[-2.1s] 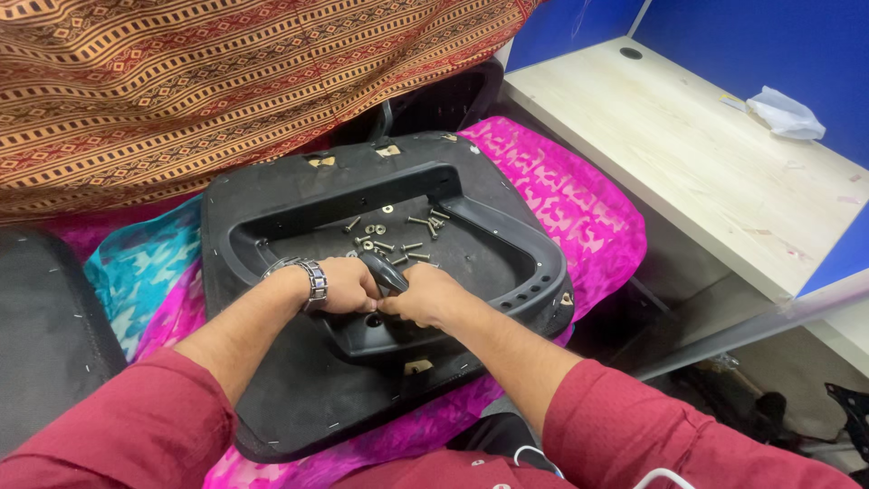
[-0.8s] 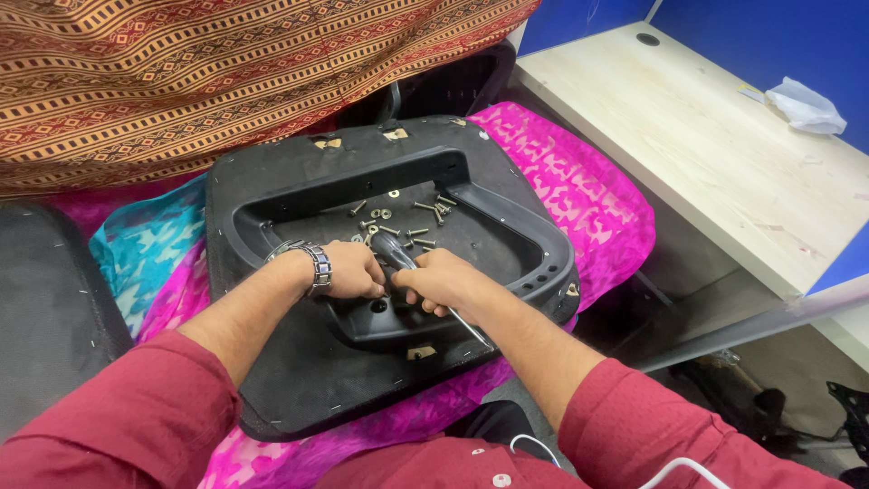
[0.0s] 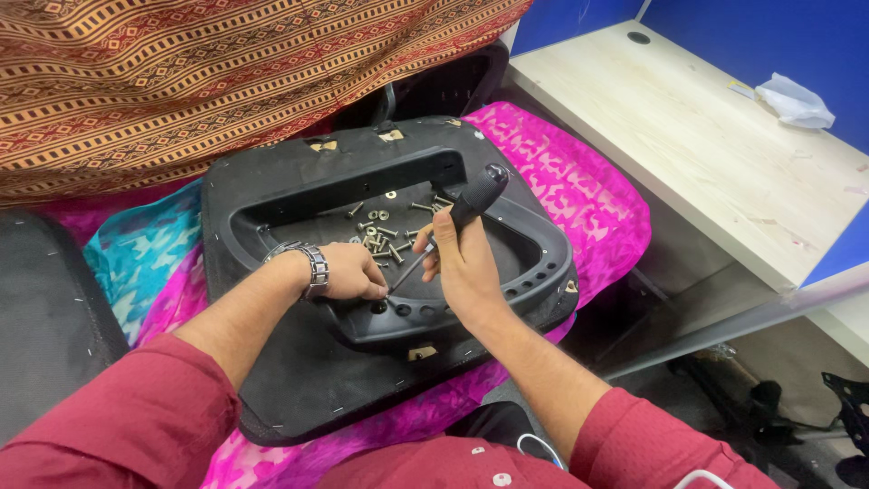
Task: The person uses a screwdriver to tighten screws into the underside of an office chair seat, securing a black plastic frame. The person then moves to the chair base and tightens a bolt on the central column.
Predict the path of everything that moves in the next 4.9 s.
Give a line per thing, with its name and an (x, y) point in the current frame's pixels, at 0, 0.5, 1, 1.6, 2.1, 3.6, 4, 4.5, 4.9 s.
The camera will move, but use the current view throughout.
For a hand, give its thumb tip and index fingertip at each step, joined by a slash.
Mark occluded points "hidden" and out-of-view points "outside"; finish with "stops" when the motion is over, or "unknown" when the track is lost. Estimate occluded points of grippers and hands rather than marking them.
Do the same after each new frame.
black-handled screwdriver: (452, 225) (448, 226) (409, 221) (376, 212) (346, 215) (398, 202) (398, 205) (392, 207) (377, 212)
left hand: (383, 296)/(385, 289) (382, 294)/(385, 289) (377, 296)/(379, 296) (378, 301)/(379, 298) (380, 300)/(377, 295) (380, 297)/(381, 293) (376, 296)/(376, 297) (378, 296)/(380, 295) (377, 296)/(369, 302)
right hand: (441, 212)/(434, 221) (433, 215)/(429, 222) (390, 231)/(389, 223) (363, 217)/(355, 213) (345, 230)/(346, 221) (386, 208)/(378, 207) (386, 213)/(378, 212) (379, 218)/(375, 214) (367, 234)/(359, 210)

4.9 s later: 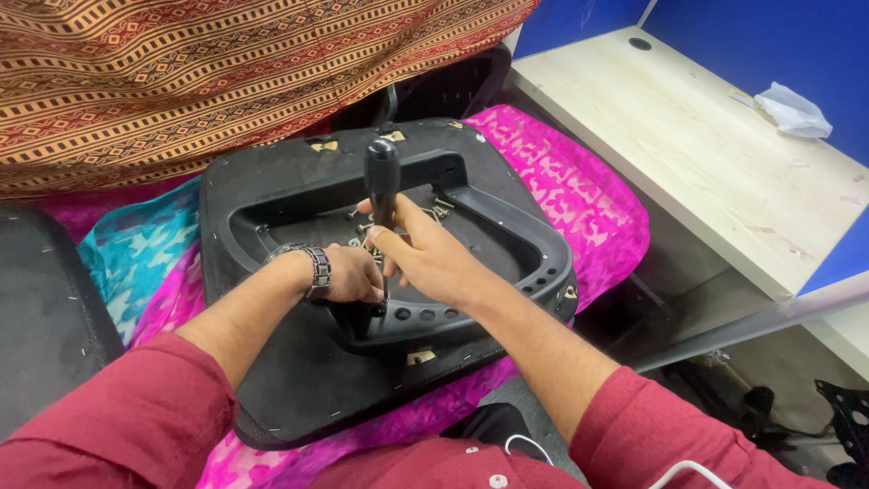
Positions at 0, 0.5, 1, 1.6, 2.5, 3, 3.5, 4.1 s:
black-handled screwdriver: (383, 215) (357, 236) (357, 245) (378, 241) (390, 236) (384, 229) (397, 231) (402, 234)
left hand: (380, 299)/(371, 304) (380, 301)/(382, 299) (380, 298)/(385, 303) (388, 301)/(380, 281) (382, 298)/(380, 289) (382, 297)/(375, 304) (386, 298)/(387, 299) (386, 297)/(375, 305)
right hand: (372, 237)/(365, 213) (355, 259)/(346, 244) (348, 272)/(362, 251) (364, 269)/(371, 243) (370, 264)/(369, 236) (378, 254)/(369, 231) (377, 263)/(387, 243) (389, 257)/(385, 237)

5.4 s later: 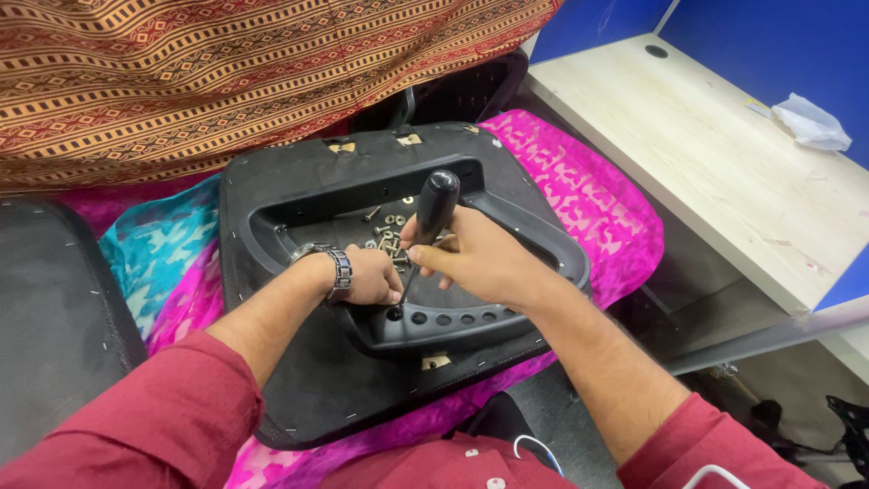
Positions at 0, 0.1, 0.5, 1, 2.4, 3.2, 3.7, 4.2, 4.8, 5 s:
black-handled screwdriver: (425, 234) (424, 231) (432, 239) (436, 239) (410, 241) (419, 234) (414, 233) (406, 241) (400, 237) (396, 247)
left hand: (397, 301)/(395, 306) (397, 301)/(400, 302) (398, 304)/(400, 303) (397, 303)/(401, 297) (394, 302)/(394, 300) (393, 305)/(398, 299) (394, 302)/(399, 298) (392, 301)/(384, 300) (395, 304)/(392, 301) (395, 292)/(380, 285)
right hand: (406, 257)/(402, 239) (403, 255)/(417, 241) (403, 259)/(425, 251) (406, 253)/(419, 240) (393, 275)/(407, 246) (397, 261)/(418, 242) (404, 261)/(411, 222) (383, 272)/(397, 244) (385, 267)/(397, 230) (390, 277)/(389, 243)

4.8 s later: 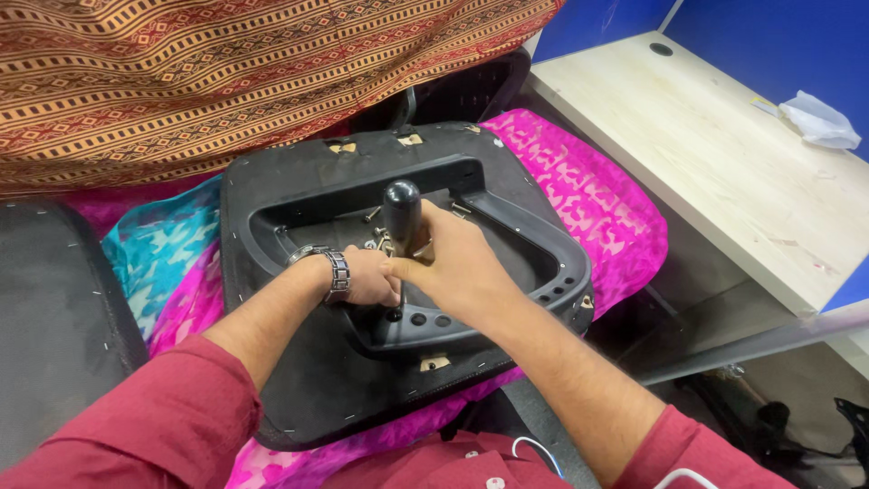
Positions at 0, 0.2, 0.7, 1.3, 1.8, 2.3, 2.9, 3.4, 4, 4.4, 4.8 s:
black-handled screwdriver: (402, 238) (398, 248) (420, 253) (406, 245) (414, 242) (498, 214) (503, 245) (454, 270) (395, 271) stops
black plastic armrest frame: (418, 255) (418, 255) (422, 259) (421, 258) (419, 255) (419, 253) (412, 258) (414, 267) (418, 278) stops
left hand: (396, 305)/(393, 302) (396, 293)/(382, 286) (402, 303)/(390, 297) (400, 306)/(396, 301) (398, 305)/(395, 305) (402, 297)/(405, 293) (388, 277)/(387, 278) (359, 256)/(362, 260) (296, 277)/(249, 285) (283, 274)/(284, 285) (294, 287)/(296, 292)
right hand: (386, 267)/(399, 231) (391, 278)/(390, 244) (389, 279)/(400, 252) (392, 274)/(390, 245) (393, 275)/(388, 258) (463, 210)/(468, 228) (489, 257)/(496, 261) (438, 282)/(447, 284) (390, 283)/(394, 271) (389, 289)/(394, 274) (390, 290)/(395, 272)

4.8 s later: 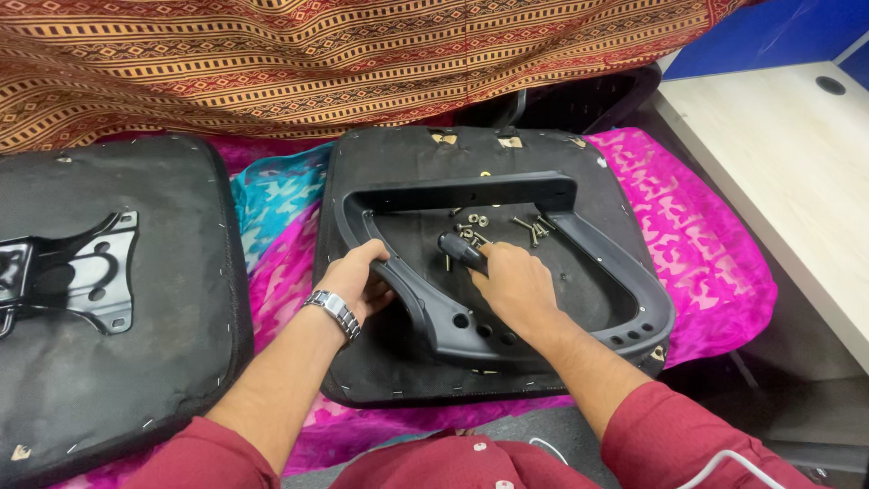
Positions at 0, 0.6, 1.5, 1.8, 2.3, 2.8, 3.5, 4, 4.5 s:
black-handled screwdriver: (477, 261) (453, 248) (417, 249) (415, 250) (417, 251) (441, 192) (424, 190) (423, 191) (400, 198)
left hand: (385, 251)/(385, 256) (377, 230)/(389, 257) (369, 231)/(391, 266) (370, 236)/(388, 265) (376, 237)/(391, 263) (379, 238)/(391, 261) (382, 241)/(391, 260) (382, 240)/(392, 262) (377, 237)/(342, 202)
right hand: (472, 275)/(479, 259) (427, 252)/(438, 267) (397, 259)/(413, 271) (395, 261)/(411, 269) (399, 260)/(405, 266) (416, 189)/(429, 195) (400, 190)/(411, 190) (396, 196)/(409, 194) (382, 216)/(389, 205)

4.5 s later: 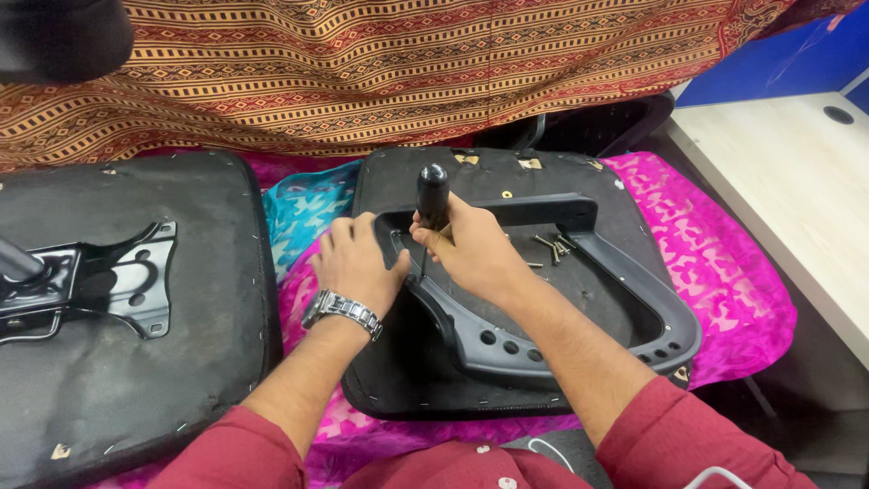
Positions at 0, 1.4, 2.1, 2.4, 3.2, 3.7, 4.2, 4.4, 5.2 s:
black-handled screwdriver: (432, 217) (441, 216) (440, 221) (439, 217) (450, 225) (457, 227) (450, 223) stops
left hand: (404, 254)/(371, 220) (422, 267)/(421, 262) (426, 271)/(422, 267) (427, 269)/(426, 267) (441, 265)/(437, 260) (445, 262)/(440, 261) (449, 265)/(440, 253) (445, 262)/(443, 252) (442, 262)/(440, 252)
right hand: (415, 235)/(421, 224) (422, 228)/(429, 219) (422, 235)/(429, 221) (426, 233)/(426, 203) (435, 251)/(435, 226) (443, 250)/(444, 232) (439, 246)/(447, 229) (435, 244)/(437, 222) (430, 250)/(430, 215)

